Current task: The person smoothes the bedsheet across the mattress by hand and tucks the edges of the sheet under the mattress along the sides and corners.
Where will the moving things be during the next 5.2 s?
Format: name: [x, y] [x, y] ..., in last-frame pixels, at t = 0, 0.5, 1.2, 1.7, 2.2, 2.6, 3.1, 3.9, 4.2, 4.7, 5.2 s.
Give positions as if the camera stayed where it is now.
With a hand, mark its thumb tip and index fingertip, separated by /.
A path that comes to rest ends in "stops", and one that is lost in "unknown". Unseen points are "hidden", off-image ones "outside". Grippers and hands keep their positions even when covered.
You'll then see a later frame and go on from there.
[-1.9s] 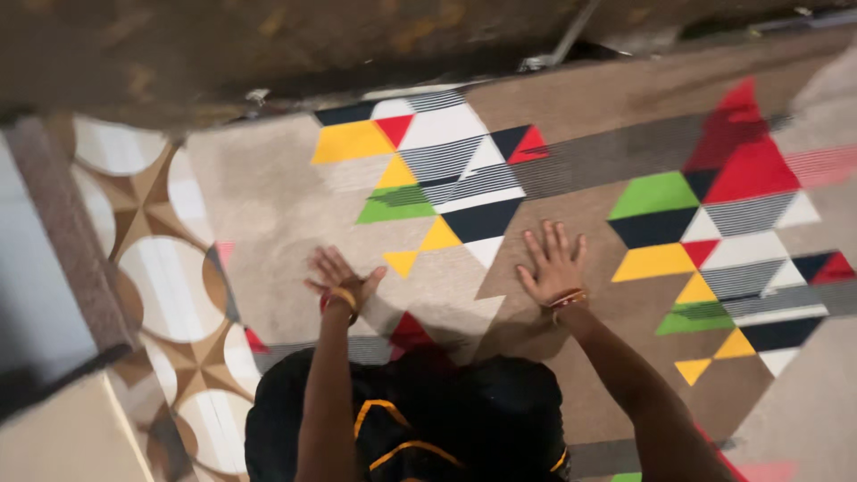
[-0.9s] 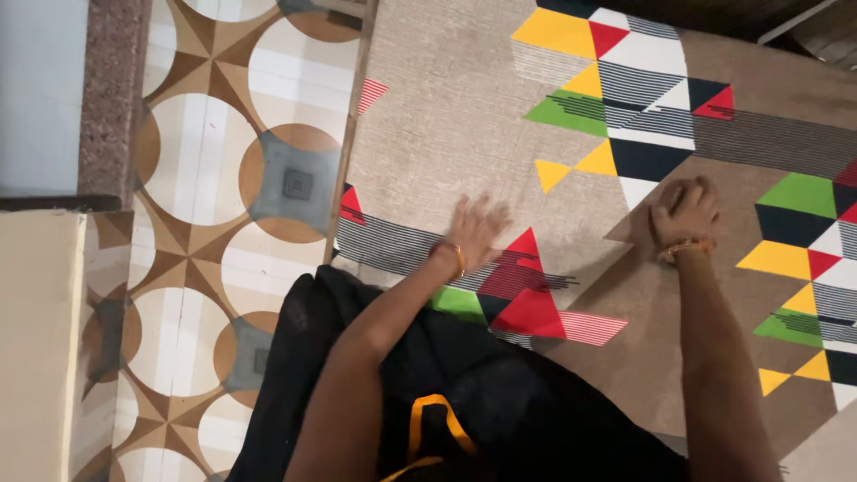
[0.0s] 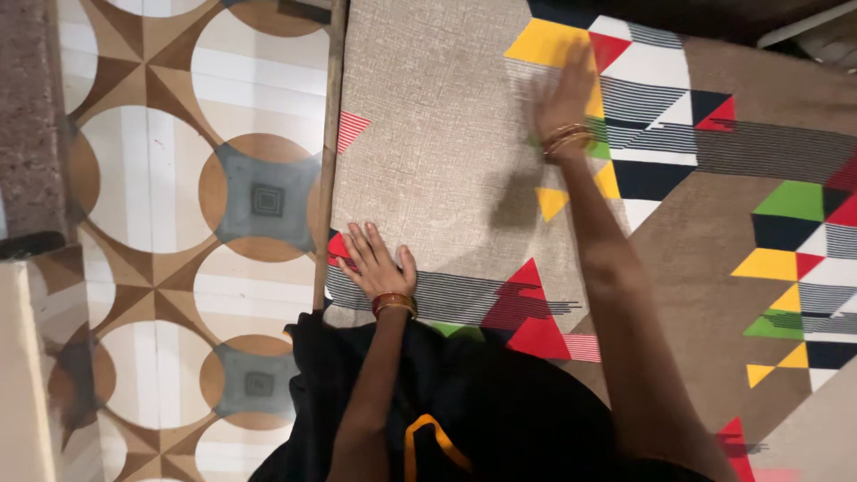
geometric patterned bedsheet: [603, 241] [611, 249] [637, 307] [620, 304] [644, 351] [678, 364] [735, 333] [822, 319] [828, 315] outside outside
left hand: [402, 247]/[366, 223] [399, 247]/[365, 223] [400, 249]/[367, 227] [483, 325]/[481, 284] [515, 315]/[516, 230] [515, 315]/[508, 227] [510, 313]/[503, 224] [793, 238]/[796, 192] [806, 235]/[827, 192] outside outside
right hand: [537, 82]/[582, 50] [677, 97]/[731, 90] [698, 237]/[741, 237] [661, 245]/[708, 222] [599, 286]/[644, 257] [598, 297]/[646, 257] [646, 263]/[656, 220] outside outside outside [790, 208]/[797, 184]

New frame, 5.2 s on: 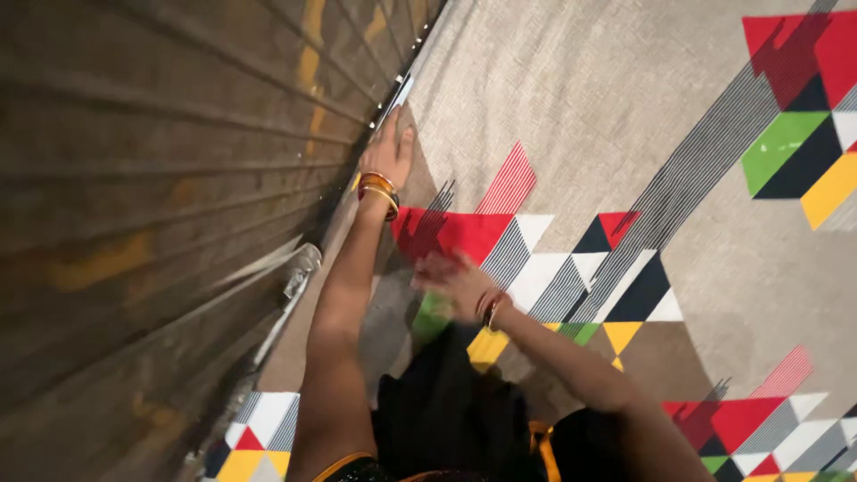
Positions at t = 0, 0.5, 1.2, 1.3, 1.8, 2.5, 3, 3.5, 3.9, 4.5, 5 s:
geometric patterned bedsheet: [603, 241] [608, 241] [646, 150] [648, 143] [616, 118] [613, 91] [605, 93] [621, 76] [629, 69] [626, 65] [647, 66]
left hand: [410, 127]/[394, 100] [391, 113]/[394, 116] [401, 162]/[382, 140] [412, 187]/[394, 162] [374, 156]/[362, 159] [412, 92]/[407, 102] [410, 106]/[406, 120] [398, 100]/[398, 115] [399, 95]/[399, 112] [417, 119]/[395, 116] [400, 103]/[394, 121]
right hand: [443, 301]/[431, 263] [424, 285]/[411, 243] [482, 206]/[453, 158] [465, 219]/[432, 184] [432, 62]/[431, 45] outside outside outside outside outside [482, 41]/outside

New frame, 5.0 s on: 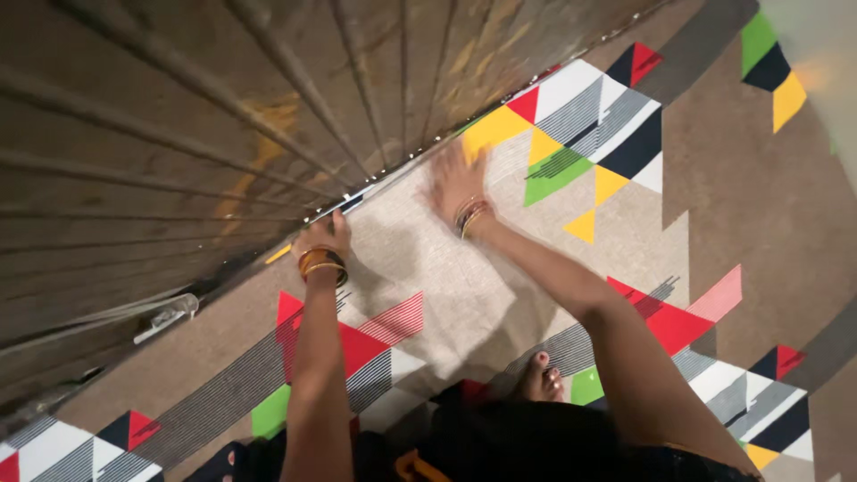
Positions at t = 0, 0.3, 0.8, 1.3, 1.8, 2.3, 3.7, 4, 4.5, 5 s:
geometric patterned bedsheet: [536, 274] [542, 285] [567, 274] [614, 264] [661, 235] [686, 254] [721, 261] [757, 240] [768, 236] [751, 245]
left hand: [339, 210]/[331, 218] [341, 208]/[333, 221] [351, 225]/[341, 210] [566, 192]/[559, 150] [570, 180]/[566, 137] [561, 187]/[571, 148] [592, 147]/[612, 115] [684, 110]/[710, 70] [728, 76]/[762, 29] [660, 113]/[674, 66]
right hand: [425, 196]/[433, 162] [454, 222]/[461, 172] [475, 277]/[468, 226] [587, 122]/[606, 86] [691, 120]/[716, 88] [690, 266]/[723, 244] [658, 192]/[704, 196] [706, 111]/[754, 106] [752, 73]/[792, 75] [608, 165]/[654, 168]

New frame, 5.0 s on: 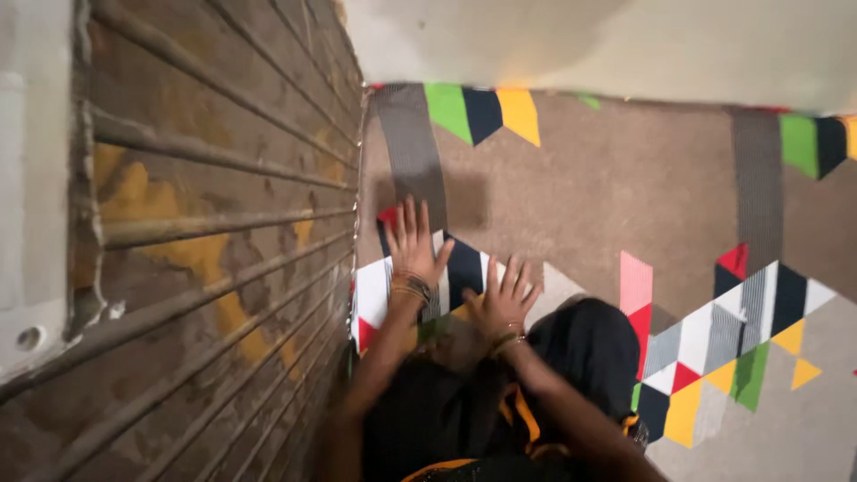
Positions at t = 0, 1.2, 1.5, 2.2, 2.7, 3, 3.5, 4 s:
geometric patterned bedsheet: [609, 268] [609, 263] [626, 272] [685, 323] [680, 314] [684, 305] [630, 290] [613, 273]
left hand: [450, 236]/[421, 197] [428, 122]/[412, 86] [428, 122]/[415, 89] [429, 122]/[415, 89] [428, 122]/[414, 89] [428, 122]/[417, 90] [421, 210]/[391, 183] [452, 153]/[431, 117]
right hand: [461, 291]/[493, 254] [436, 149]/[442, 118] [462, 170]/[483, 132] [624, 212]/[680, 219] [663, 199]/[702, 214] [557, 118]/[598, 104] [421, 323]/[402, 289] [458, 158]/[455, 121]

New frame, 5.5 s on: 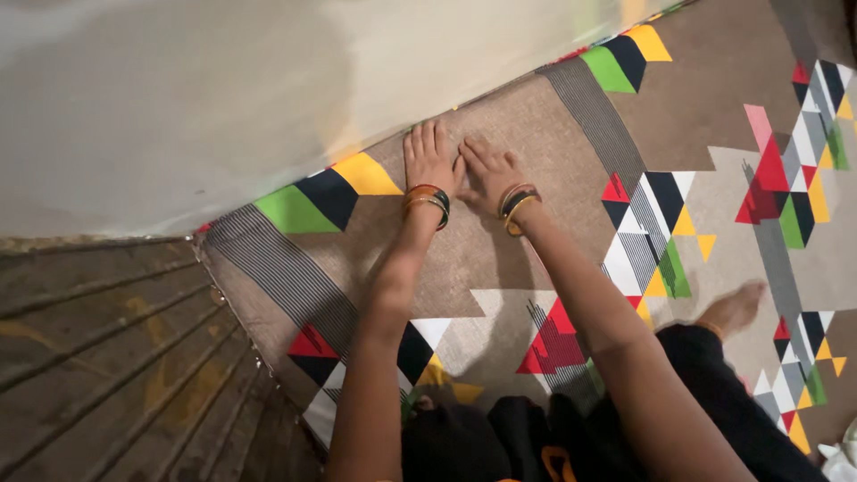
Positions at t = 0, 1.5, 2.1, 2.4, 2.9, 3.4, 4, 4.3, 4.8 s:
geometric patterned bedsheet: [576, 268] [590, 195] [585, 190] [590, 191] [604, 187] [603, 189] [603, 195] [598, 199] [591, 207]
left hand: [463, 158]/[438, 119] [431, 134]/[413, 118] [429, 142]/[414, 114] [438, 134]/[419, 113] [539, 129]/[513, 79] [541, 123]/[517, 74] [518, 127]/[499, 87] [490, 149]/[472, 106] [443, 165]/[412, 126]
right hand: [461, 193]/[465, 143] [507, 130]/[486, 94] [505, 132]/[484, 93] [506, 132]/[491, 93] [550, 103]/[548, 62] [534, 106]/[538, 62] [542, 129]/[519, 78] [525, 135]/[517, 77] [497, 163]/[456, 107]

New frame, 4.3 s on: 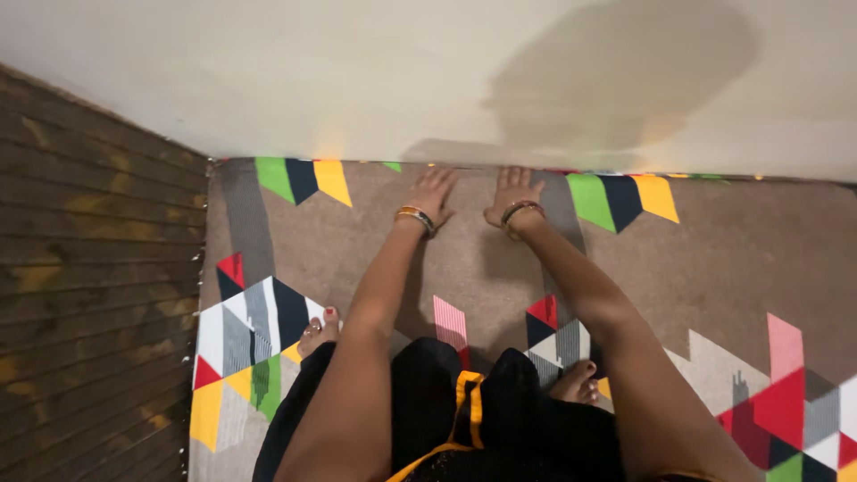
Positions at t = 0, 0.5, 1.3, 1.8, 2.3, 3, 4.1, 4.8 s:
geometric patterned bedsheet: [529, 308] [514, 309] [519, 313] [519, 303] [513, 310] [510, 295] [481, 295] [475, 303]
left hand: [454, 213]/[454, 173] [410, 205]/[402, 165] [460, 261]/[458, 219] [460, 228]/[462, 189] [440, 244]/[439, 207] [426, 198]/[418, 168] [390, 207]/[369, 166] [388, 218]/[366, 181]
right hand: [485, 216]/[502, 168] [444, 224]/[435, 166] [468, 276]/[464, 233] [465, 228]/[472, 178] [454, 253]/[451, 211] [439, 246]/[429, 172] [391, 238]/[381, 172] [388, 244]/[374, 185]

